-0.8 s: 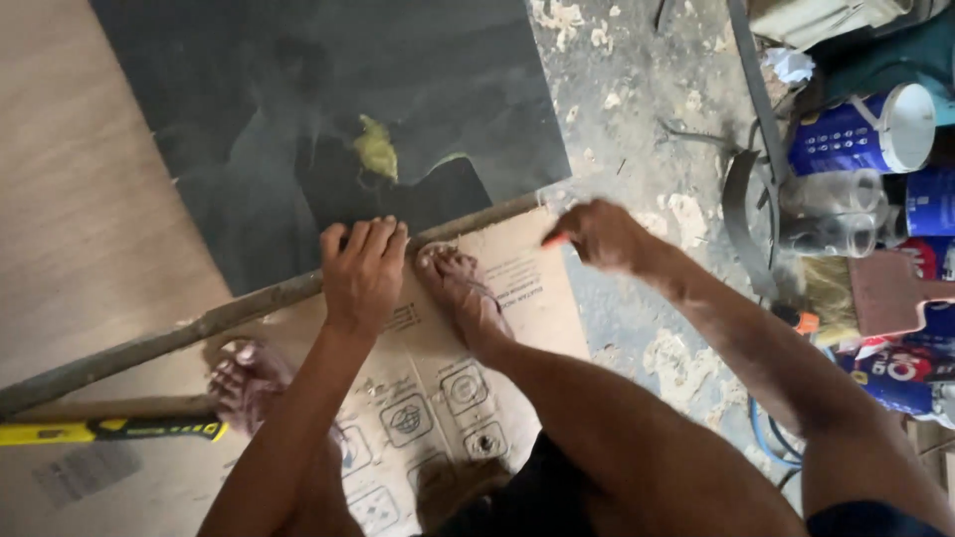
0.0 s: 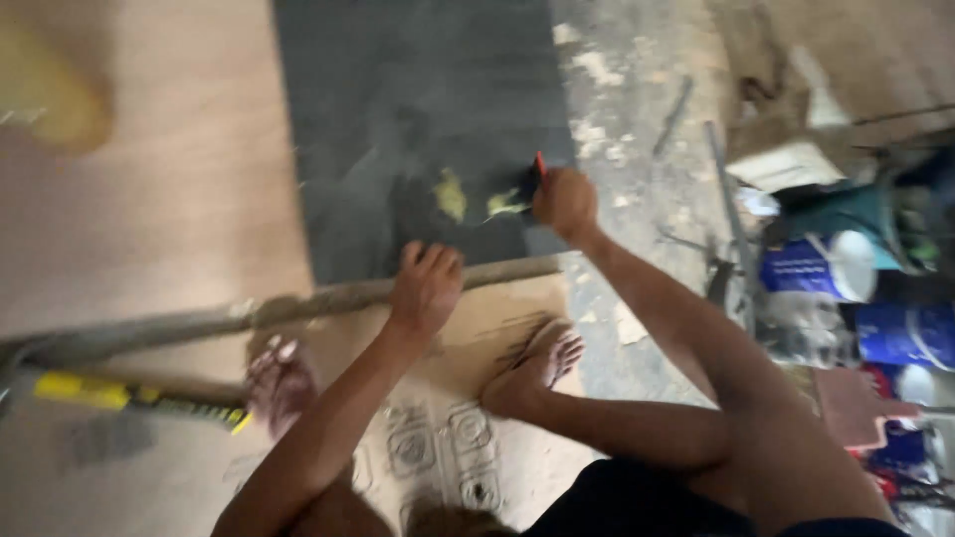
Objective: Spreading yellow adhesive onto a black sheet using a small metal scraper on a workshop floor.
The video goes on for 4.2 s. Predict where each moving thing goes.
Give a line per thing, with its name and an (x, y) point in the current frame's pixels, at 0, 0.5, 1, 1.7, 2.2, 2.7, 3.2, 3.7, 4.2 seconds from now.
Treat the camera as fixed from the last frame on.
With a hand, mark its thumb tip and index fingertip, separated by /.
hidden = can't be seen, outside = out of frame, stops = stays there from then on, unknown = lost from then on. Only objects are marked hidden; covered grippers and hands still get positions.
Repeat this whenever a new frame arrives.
small metal scraper with orange handle: (530, 182) (551, 300) (507, 180) (502, 176) (475, 171) (448, 177) (498, 294) (457, 202) (381, 134)
left hand: (455, 266)/(451, 269) (456, 271)/(452, 268) (452, 272)/(447, 269) (441, 280)/(438, 276) (435, 274)/(432, 274) (427, 268)/(418, 280) (428, 287)/(423, 277) (422, 283)/(416, 280) (406, 292)/(408, 293)
right hand: (542, 191)/(548, 193) (561, 299)/(544, 294) (522, 182)/(524, 185) (520, 194)/(503, 178) (482, 168)/(494, 174) (474, 191)/(474, 195) (506, 291)/(488, 283) (473, 219)/(477, 219) (390, 153)/(403, 152)

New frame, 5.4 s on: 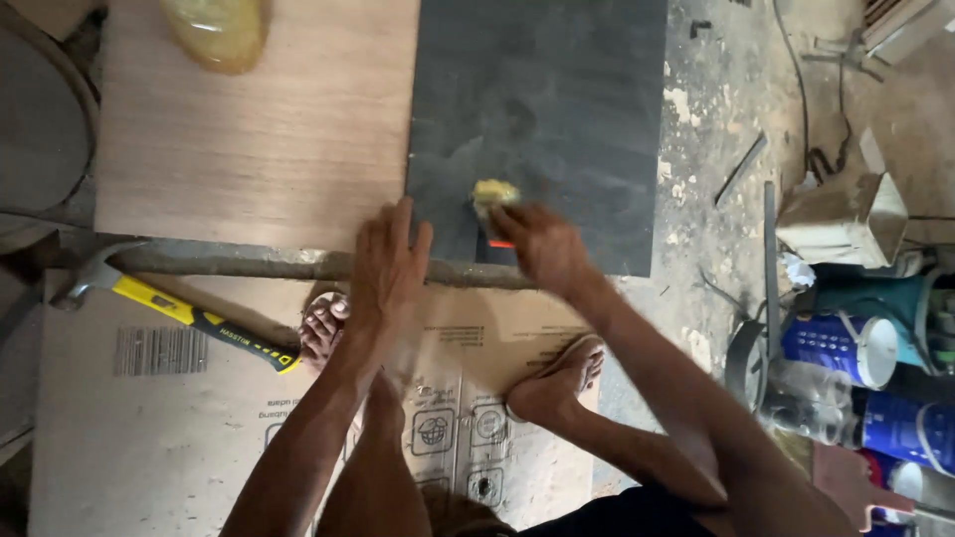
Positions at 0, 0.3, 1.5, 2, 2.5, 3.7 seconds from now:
small metal scraper with orange handle: (495, 222) (528, 193) (578, 278) outside outside hidden
left hand: (422, 246)/(418, 229) (427, 241)/(425, 233) (417, 296)/(414, 240) outside outside outside
right hand: (520, 242)/(499, 222) (539, 206)/(548, 209) (586, 286)/(570, 281) unknown

